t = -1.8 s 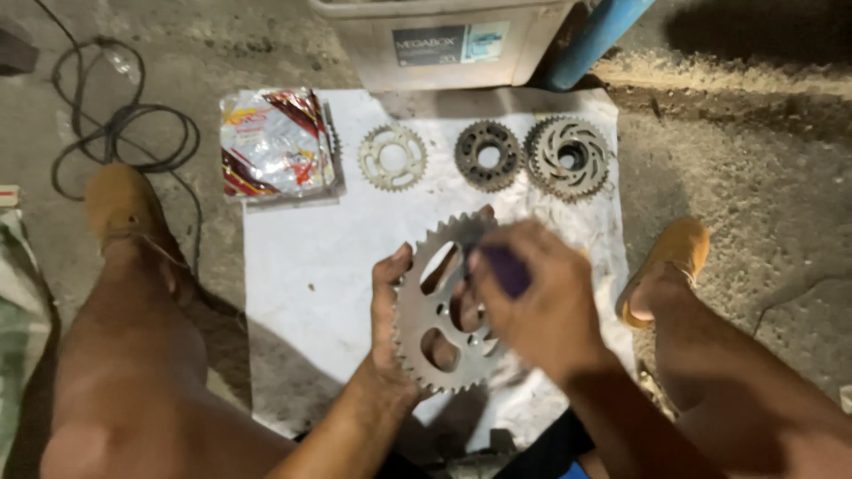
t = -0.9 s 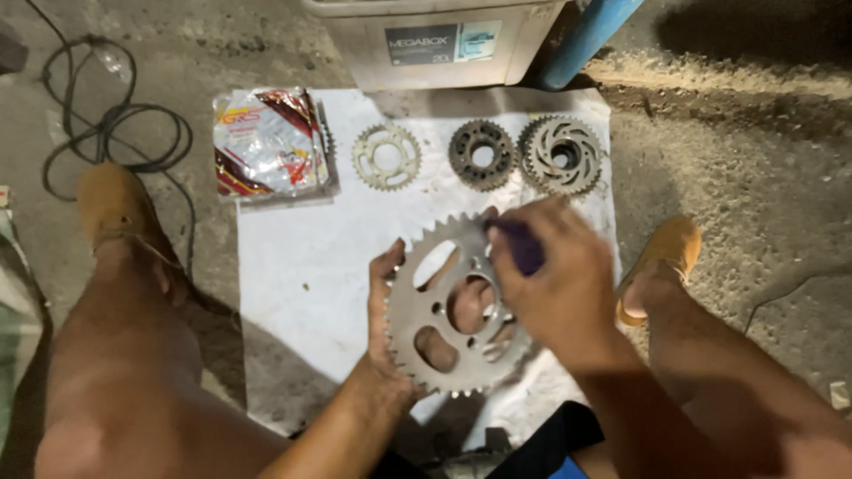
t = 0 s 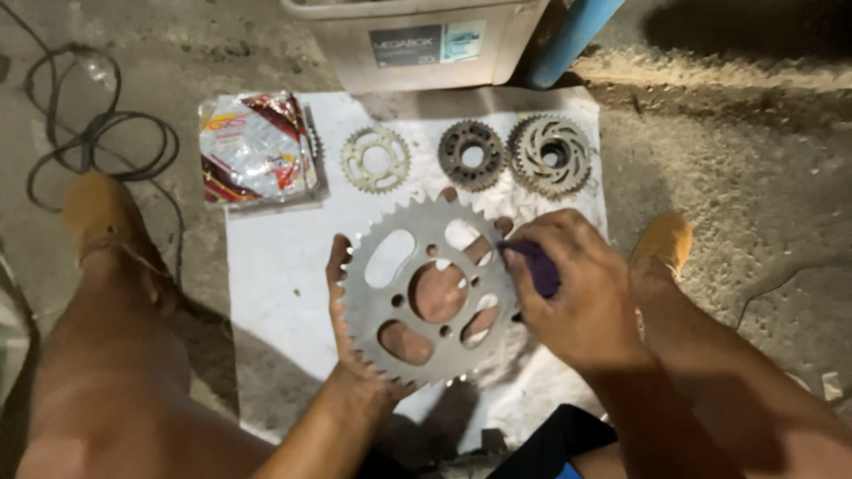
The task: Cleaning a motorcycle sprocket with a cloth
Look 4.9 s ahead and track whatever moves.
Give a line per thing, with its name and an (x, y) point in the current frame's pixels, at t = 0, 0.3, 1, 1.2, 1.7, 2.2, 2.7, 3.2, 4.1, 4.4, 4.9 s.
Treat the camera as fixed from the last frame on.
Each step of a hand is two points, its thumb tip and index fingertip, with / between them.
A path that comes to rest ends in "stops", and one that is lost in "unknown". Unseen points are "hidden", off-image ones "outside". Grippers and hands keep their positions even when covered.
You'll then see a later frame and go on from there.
large silver sprocket: (431, 291) (449, 314) (433, 297) (452, 312) (457, 312) (454, 311) (427, 284) (416, 280) (410, 282) stops
purple cloth: (535, 266) (530, 256) (534, 270) (523, 266) (523, 271) (537, 268) (538, 264) (487, 296) (479, 308) (483, 304) (465, 343)
left hand: (348, 243)/(438, 208) (378, 253)/(478, 220) (355, 246)/(448, 207) (391, 261)/(473, 226) (397, 261)/(477, 244) (398, 261)/(471, 241) (353, 236)/(443, 195) (340, 237)/(421, 190) (335, 244)/(414, 194) (340, 240)/(422, 197) (342, 236)/(429, 201)
right hand: (516, 256)/(517, 238) (507, 240)/(514, 228) (509, 269)/(511, 251) (497, 258)/(503, 236) (500, 266)/(505, 245) (507, 268)/(517, 256) (518, 264)/(525, 242) (464, 302)/(463, 287) (456, 306)/(458, 293) (458, 304)/(455, 288) (437, 336)/(441, 321)

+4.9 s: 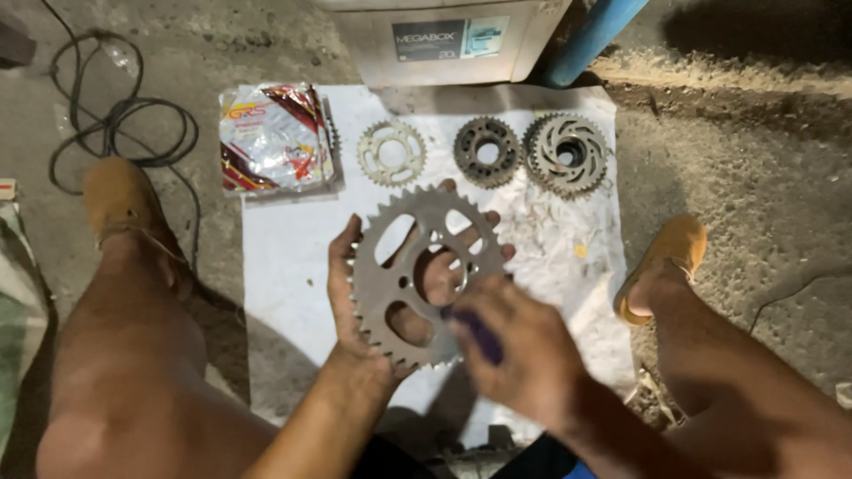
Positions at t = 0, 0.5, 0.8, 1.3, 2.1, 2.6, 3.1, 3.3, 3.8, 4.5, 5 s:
large silver sprocket: (427, 275) (421, 257) (413, 251) (412, 253) (415, 249) (418, 254) (409, 252) (418, 255) (446, 274) (447, 283) (443, 285)
purple cloth: (479, 334) (543, 286) (526, 287) (536, 268) (536, 280) (504, 314) (511, 288) (485, 314) (458, 298) (442, 343) (441, 356)
left hand: (361, 223)/(447, 190) (352, 216)/(437, 192) (352, 213)/(435, 186) (345, 222)/(421, 195) (345, 224)/(418, 200) (344, 226)/(414, 201) (347, 227)/(413, 203) (347, 222)/(411, 198) (385, 232)/(470, 217) (395, 233)/(471, 234) (395, 234)/(470, 235)
right hand: (451, 326)/(455, 312) (509, 273)/(519, 267) (499, 273)/(504, 259) (515, 267)/(529, 230) (500, 279)/(507, 263) (478, 312)/(474, 284) (488, 285)/(484, 260) (458, 313)/(462, 287) (437, 304)/(446, 289) (423, 333)/(415, 311) (419, 351)/(409, 328)

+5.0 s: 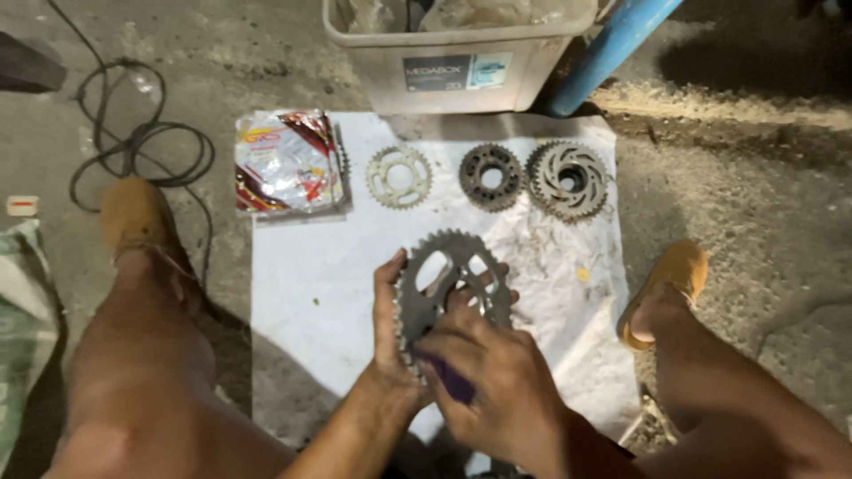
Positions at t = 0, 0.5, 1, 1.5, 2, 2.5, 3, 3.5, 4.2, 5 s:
large silver sprocket: (453, 306) (459, 294) (462, 308) (471, 325) (467, 315) (463, 309) (471, 316) (464, 315) (448, 292) (456, 305)
purple cloth: (450, 377) (522, 316) (470, 351) (526, 275) (540, 265) (569, 243) (528, 275) (518, 280) (516, 323) (532, 297)
left hand: (406, 254)/(480, 257) (389, 239)/(478, 217) (402, 255)/(487, 258) (421, 276)/(469, 273) (418, 264)/(473, 265) (417, 259)/(464, 260) (422, 246)/(474, 266) (432, 243)/(479, 268) (415, 241)/(464, 225) (455, 278)/(489, 222)
right hand: (429, 372)/(419, 348) (494, 308)/(499, 283) (443, 342)/(448, 320) (509, 262)/(510, 249) (533, 244)/(539, 230) (560, 241)/(589, 199) (517, 289)/(506, 264) (551, 326)/(488, 256) (508, 311)/(484, 277) (531, 277)/(512, 252)

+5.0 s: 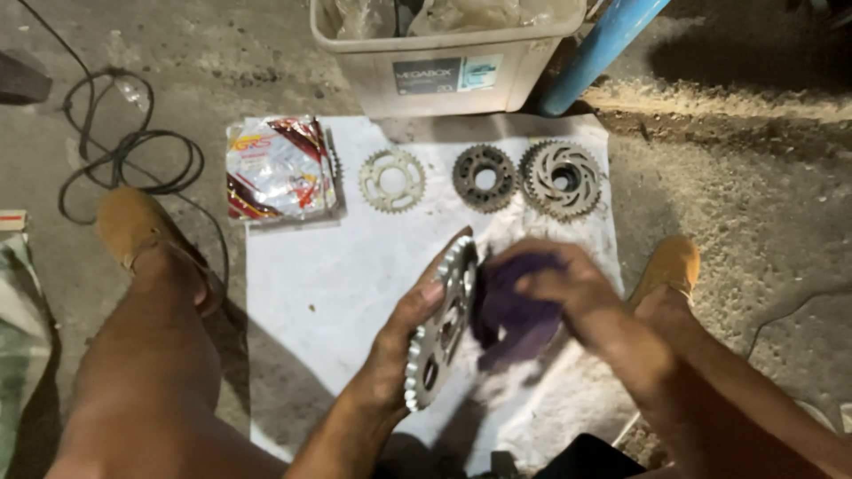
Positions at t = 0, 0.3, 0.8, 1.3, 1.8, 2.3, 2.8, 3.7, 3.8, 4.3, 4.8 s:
large silver sprocket: (441, 322) (442, 314) (448, 299) (448, 305) (446, 310) (472, 306) (462, 319) (477, 315) (478, 318) (479, 312) (488, 318)
purple cloth: (518, 310) (566, 275) (511, 276) (505, 293) (476, 345) (503, 357) (490, 378) (507, 359) (513, 359) (515, 359) (525, 364)
left hand: (437, 297)/(474, 236) (418, 272)/(457, 267) (418, 258)/(451, 257) (420, 273)/(461, 263) (443, 291)/(464, 223) (426, 275)/(473, 231) (471, 261)/(492, 247) (455, 245)/(492, 237) (433, 281)/(506, 269) (454, 252)/(483, 238) (427, 329)/(497, 323)
right hand: (517, 290)/(497, 265) (589, 262)/(552, 220) (523, 261)/(516, 205) (484, 312)/(496, 273) (478, 324)/(456, 301) (507, 303)/(479, 293) (491, 326)/(475, 316) (503, 299)/(479, 306) (506, 303)/(481, 308) (502, 301)/(479, 308) (506, 297)/(484, 292)

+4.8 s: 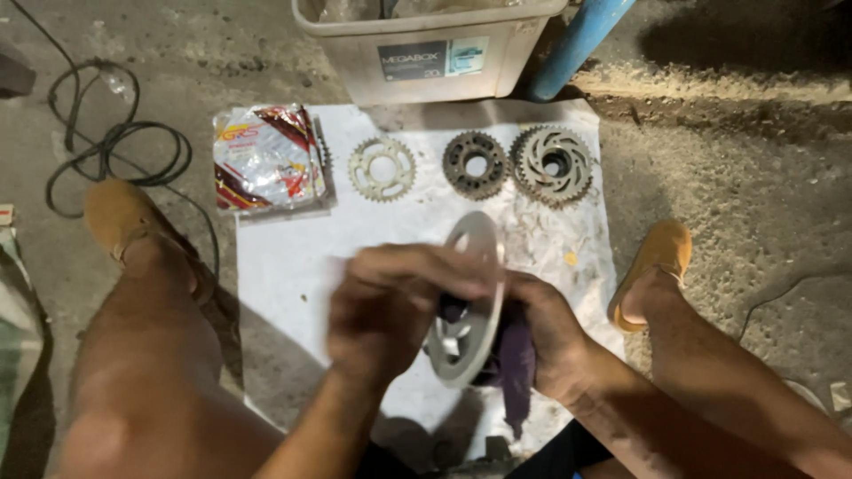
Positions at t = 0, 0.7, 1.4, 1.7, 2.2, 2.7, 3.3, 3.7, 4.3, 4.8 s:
large silver sprocket: (467, 298) (447, 299) (447, 306) (450, 304) (438, 303) (448, 311) (428, 305) (428, 303) (457, 308) (458, 328)
purple cloth: (509, 346) (472, 330) (460, 294) (457, 286) (458, 305) (516, 263) (526, 255) (526, 254) (532, 284) (514, 298)
left hand: (393, 302)/(467, 297) (415, 240)/(456, 243) (414, 235)/(476, 232) (405, 230)/(472, 239) (394, 211)/(433, 231) (435, 262)/(476, 262) (413, 258)/(452, 261) (423, 256)/(469, 237) (485, 316)/(489, 234) (489, 319)/(510, 268)
right hand: (489, 279)/(469, 277) (464, 310)/(452, 289) (444, 302)/(440, 274) (429, 285)/(437, 258) (439, 318)/(439, 305) (562, 230)/(535, 192) (537, 254)/(545, 265) (564, 250)/(569, 257) (533, 268)/(504, 253) (499, 288)/(491, 269)

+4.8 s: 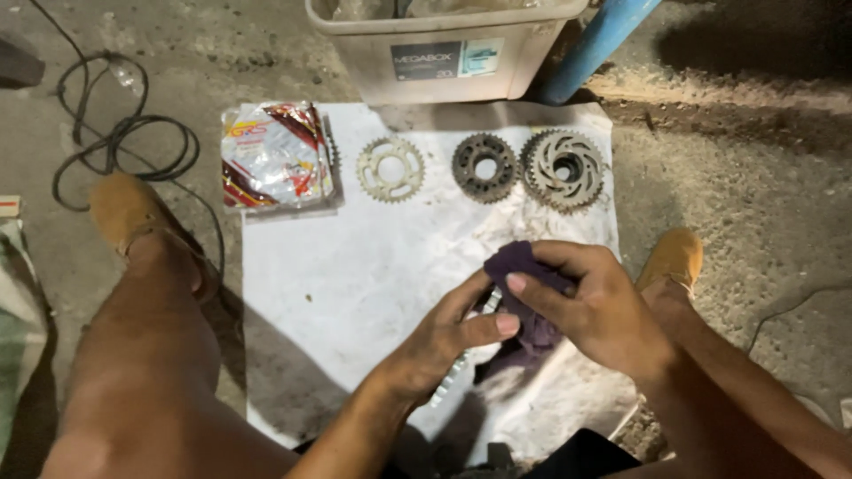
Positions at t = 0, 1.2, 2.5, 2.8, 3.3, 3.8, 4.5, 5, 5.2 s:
large silver sprocket: (471, 333) (489, 277) (490, 295) (485, 297) (481, 289) (479, 289) (484, 297) (492, 302) (485, 314)
purple cloth: (528, 303) (547, 293) (529, 310) (523, 318) (540, 296) (512, 317) (523, 326) (541, 312) (527, 325)
left hand: (505, 325)/(525, 273) (525, 312)/(490, 284) (495, 278)/(479, 320) (500, 295)/(468, 337) (470, 262)/(448, 330) (479, 274)/(451, 339) (494, 289)/(449, 343) (506, 343)/(470, 351) (499, 352)/(461, 368)
right hand: (514, 293)/(505, 272) (518, 289)/(529, 279) (523, 305)/(501, 284) (522, 310)/(503, 300) (527, 294)/(511, 262) (501, 303)/(489, 284) (523, 301)/(506, 279) (534, 291)/(522, 280) (514, 310)/(512, 283)

